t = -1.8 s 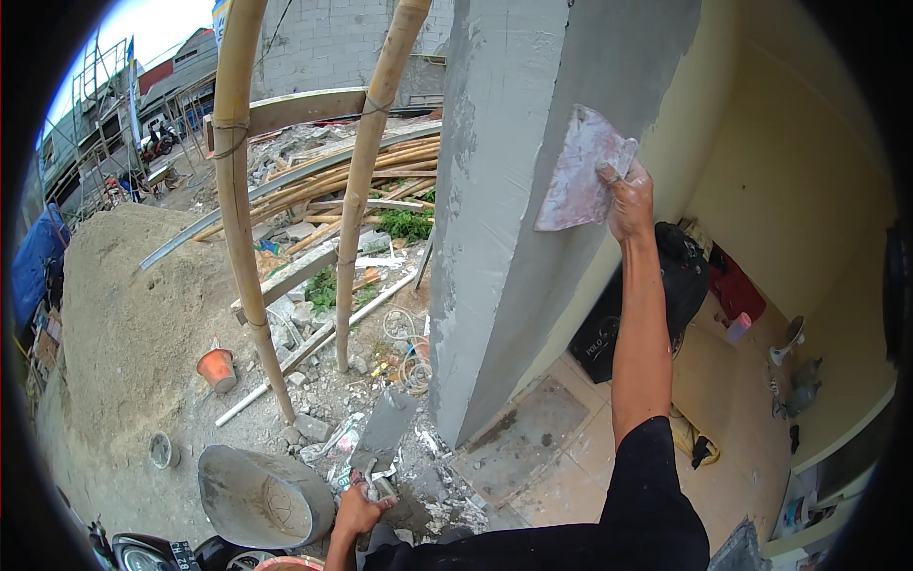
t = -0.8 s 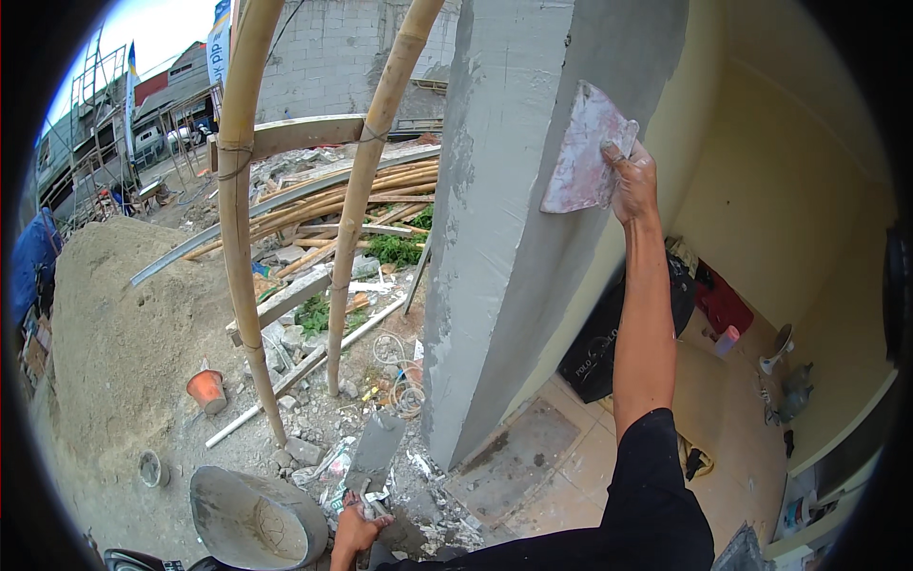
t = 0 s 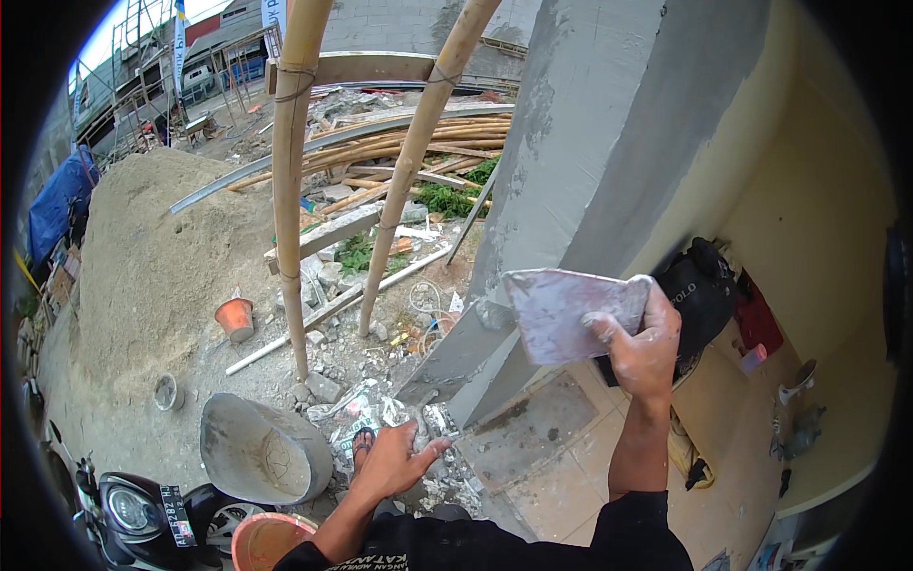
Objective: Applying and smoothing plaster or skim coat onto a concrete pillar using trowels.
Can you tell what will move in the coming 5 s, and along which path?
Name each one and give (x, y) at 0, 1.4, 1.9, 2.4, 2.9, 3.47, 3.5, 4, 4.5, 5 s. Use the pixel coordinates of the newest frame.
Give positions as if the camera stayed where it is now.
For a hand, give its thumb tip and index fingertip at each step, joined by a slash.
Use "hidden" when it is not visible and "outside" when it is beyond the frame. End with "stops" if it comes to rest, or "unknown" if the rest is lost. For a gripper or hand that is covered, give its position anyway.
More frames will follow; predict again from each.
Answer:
pink-white plastic plaster scraper: (571, 314) (695, 97) (693, 59) (702, 55) (679, 83) (675, 68) (673, 82) (684, 100) outside hidden
square steel trowel with wooden handle: (448, 363) (391, 370) (390, 373) (389, 374) (395, 373) (407, 372) (409, 372) (401, 374) (383, 359) (353, 329)
left hand: (441, 444)/(419, 444) (398, 452)/(389, 456) (403, 454)/(392, 457) (400, 453)/(389, 455) (403, 453)/(392, 457) (414, 452)/(399, 458) (415, 453)/(399, 458) (403, 448)/(385, 448) (390, 437)/(378, 426) (366, 403)/(355, 408)
right hand: (595, 316)/(613, 298) (713, 93)/(715, 84) (711, 52)/(705, 43) (719, 47)/(715, 37) (698, 80)/(690, 67) (705, 77)/(695, 69) (696, 89)/(688, 81) (708, 96)/(712, 79) unknown

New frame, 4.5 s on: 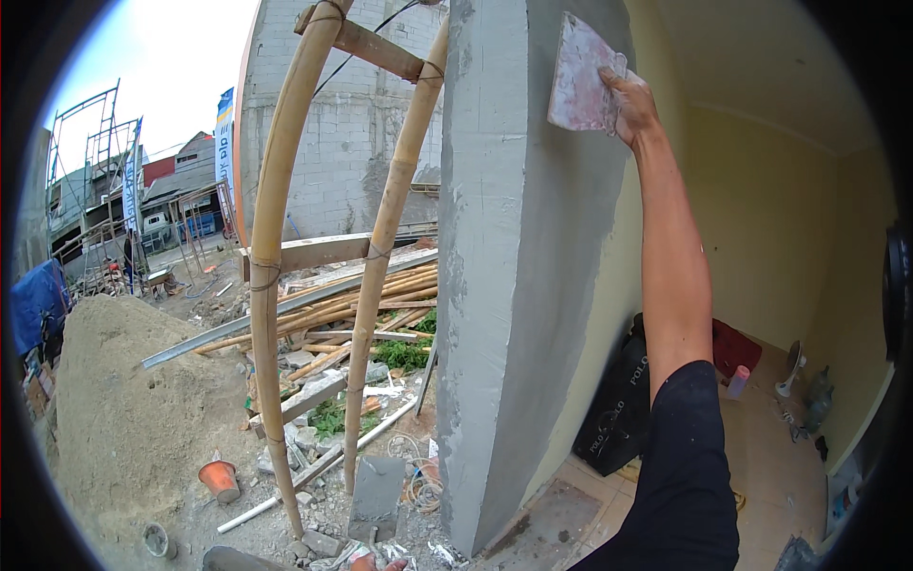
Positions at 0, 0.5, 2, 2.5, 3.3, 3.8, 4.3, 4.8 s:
pink-white plastic plaster scraper: (585, 79) (563, 36) (582, 51) (521, 294) (601, 33) (569, 2) (587, 13) (574, 2)
square steel trowel with wooden handle: (375, 501) (343, 478) (352, 462) (399, 402) (356, 412) (307, 450) stops
left hand: (398, 564)/(384, 558) (368, 538)/(359, 545) (373, 524)/(368, 534) (406, 483)/(398, 501) (369, 491)/(371, 490) (337, 528)/(338, 516) stops
right hand: (599, 70)/(592, 64) (570, 25)/(567, 24) (586, 32)/(603, 26) (545, 285)/(575, 250) (616, 19)/(615, 20) outside outside/(598, 0) outside/(595, 0)

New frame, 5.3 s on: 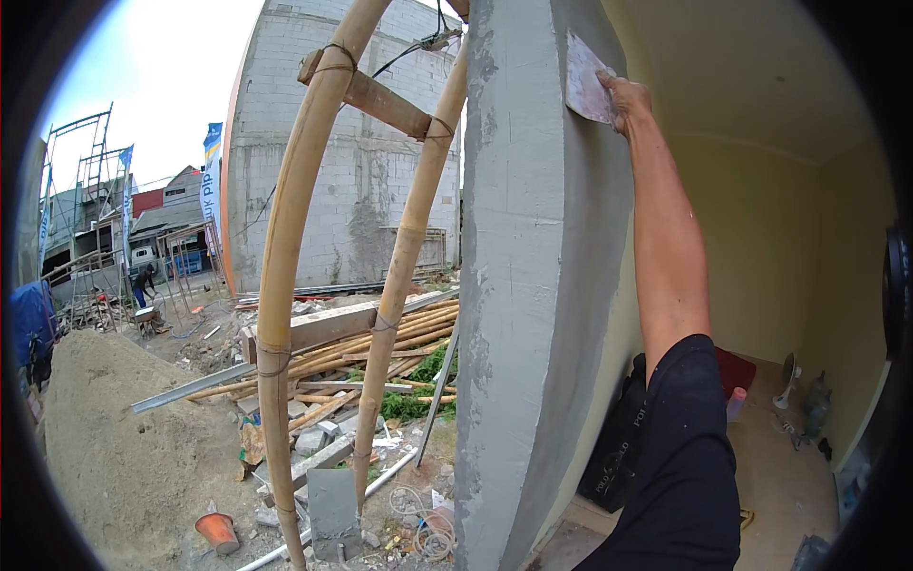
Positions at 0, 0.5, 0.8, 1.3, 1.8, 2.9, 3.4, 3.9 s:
pink-white plastic plaster scraper: (589, 81) (591, 39) (596, 131) (572, 414) (499, 515) (606, 134) (570, 382) (556, 395)
square steel trowel with wooden handle: (335, 515) (348, 515) (357, 519) (369, 500) (339, 487) (320, 510) (363, 514) (371, 542)
left hand: outside outside outside (452, 566)/(444, 559) (456, 557)/(422, 544) outside outside outside
right hand: (599, 74)/(604, 78) (597, 37)/(592, 42) (609, 127)/(612, 137) (608, 397)/(624, 365) (547, 547)/(544, 509) (616, 145)/(609, 126) (583, 399)/(582, 381) (563, 414)/(565, 395)

